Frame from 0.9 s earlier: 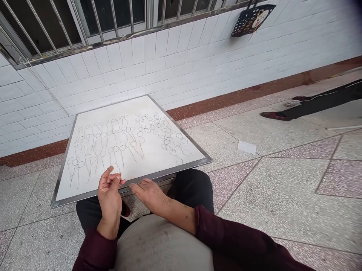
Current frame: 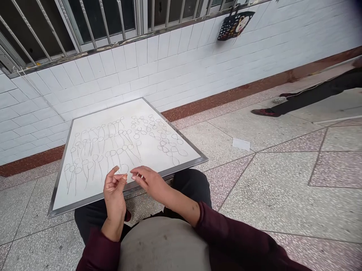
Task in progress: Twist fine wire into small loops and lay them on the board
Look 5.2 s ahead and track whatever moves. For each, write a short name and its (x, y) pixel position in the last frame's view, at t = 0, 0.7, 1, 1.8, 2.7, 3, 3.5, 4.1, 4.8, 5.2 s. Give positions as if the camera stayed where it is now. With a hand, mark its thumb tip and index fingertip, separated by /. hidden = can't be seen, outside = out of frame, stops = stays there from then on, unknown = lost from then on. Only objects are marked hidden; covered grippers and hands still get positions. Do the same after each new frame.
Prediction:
fine wire loop with twisted stem: (126, 172) (134, 178) (134, 179) (141, 180) (142, 183) (145, 180) (139, 183) (138, 185) (138, 184) (135, 182)
left hand: (125, 175)/(118, 168) (131, 181)/(128, 173) (132, 183)/(131, 174) (138, 189)/(134, 176) (136, 199)/(133, 182) (134, 203)/(129, 183) (138, 186)/(135, 174) (139, 189)/(134, 175) (137, 189)/(133, 175) (135, 188)/(128, 174)
right hand: (133, 178)/(131, 176) (134, 179)/(134, 180) (134, 180)/(134, 180) (142, 175)/(142, 176) (142, 177)/(143, 177) (145, 173)/(146, 174) (138, 180)/(137, 180) (137, 181)/(137, 182) (138, 179)/(137, 181) (137, 183)/(136, 178)

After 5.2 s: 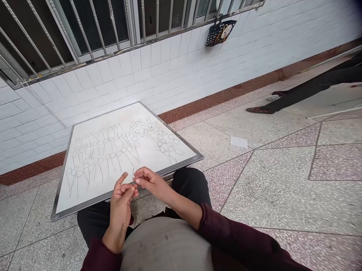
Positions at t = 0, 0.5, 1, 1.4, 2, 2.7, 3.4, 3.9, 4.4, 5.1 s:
fine wire loop with twisted stem: (134, 180) (135, 179) (134, 180) (133, 181) (131, 182) (124, 179) (120, 183) (121, 180) (120, 179) (132, 180)
left hand: (134, 185)/(127, 173) (135, 185)/(129, 174) (133, 180)/(128, 169) (133, 180)/(129, 169) (127, 172)/(124, 162) (121, 172)/(113, 164) (113, 172)/(105, 165) (114, 172)/(107, 166) (115, 173)/(108, 166) (132, 184)/(128, 173)
right hand: (135, 181)/(135, 177) (134, 178)/(135, 179) (132, 178)/(134, 178) (131, 179)/(132, 178) (128, 171)/(128, 173) (126, 180)/(124, 187) (126, 198)/(128, 207) (129, 193)/(131, 195) (129, 190)/(129, 191) (132, 174)/(131, 177)

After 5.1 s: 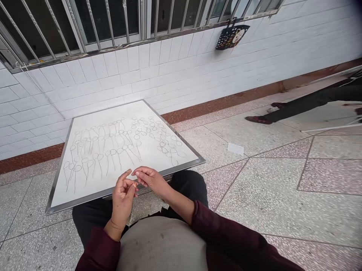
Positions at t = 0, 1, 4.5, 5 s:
right hand: (135, 172)/(133, 175) (136, 165)/(133, 166) (139, 128)/(141, 127) (140, 126)/(142, 124)

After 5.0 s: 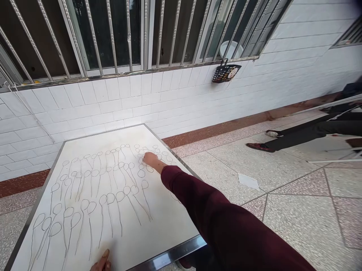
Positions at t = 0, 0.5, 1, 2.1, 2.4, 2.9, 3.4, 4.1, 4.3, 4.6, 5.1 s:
fine wire loop with twisted stem: (142, 159) (148, 159) (149, 178) outside outside outside outside outside outside outside outside
right hand: (142, 157)/(144, 155) (150, 159)/(149, 159) (154, 178)/(151, 176) outside outside outside outside outside outside outside outside

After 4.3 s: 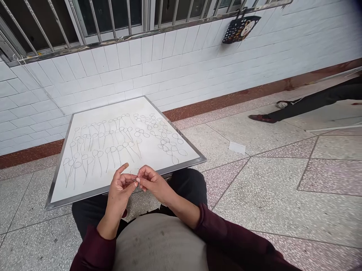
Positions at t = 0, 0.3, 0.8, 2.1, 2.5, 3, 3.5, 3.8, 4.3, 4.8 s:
fine wire loop with twisted stem: (136, 177) (136, 176) (136, 177) (132, 177) (129, 177) (127, 176) (127, 175) (129, 175) (131, 173) (129, 170)
left hand: (138, 180)/(128, 164) (139, 181)/(129, 164) (134, 179)/(127, 166) (129, 177)/(121, 166) (129, 174)/(122, 163) (128, 169)/(121, 159) (127, 169)/(120, 158) (131, 168)/(123, 157) stops
right hand: (136, 178)/(140, 177) (138, 176)/(140, 178) (137, 177)/(139, 181) (140, 178)/(137, 173) (137, 183)/(135, 184) (137, 183)/(136, 183) (139, 186)/(132, 183) (138, 185)/(135, 182) (138, 181)/(132, 180) (135, 182)/(137, 179)

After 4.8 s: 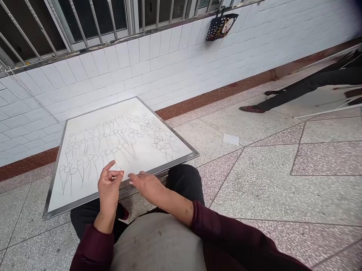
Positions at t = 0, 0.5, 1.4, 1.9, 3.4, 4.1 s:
fine wire loop with twisted stem: (122, 172) (126, 174) (128, 177) (133, 175) (131, 179) (136, 183)
left hand: (123, 171)/(115, 162) (127, 173)/(121, 163) (128, 174)/(122, 164) (135, 179)/(126, 163) (133, 181)/(127, 169) (137, 189)/(132, 172)
right hand: (130, 183)/(131, 180) (132, 182)/(131, 183) (131, 183)/(129, 185) (133, 173)/(134, 175) (132, 179)/(133, 181) (133, 183)/(135, 185)

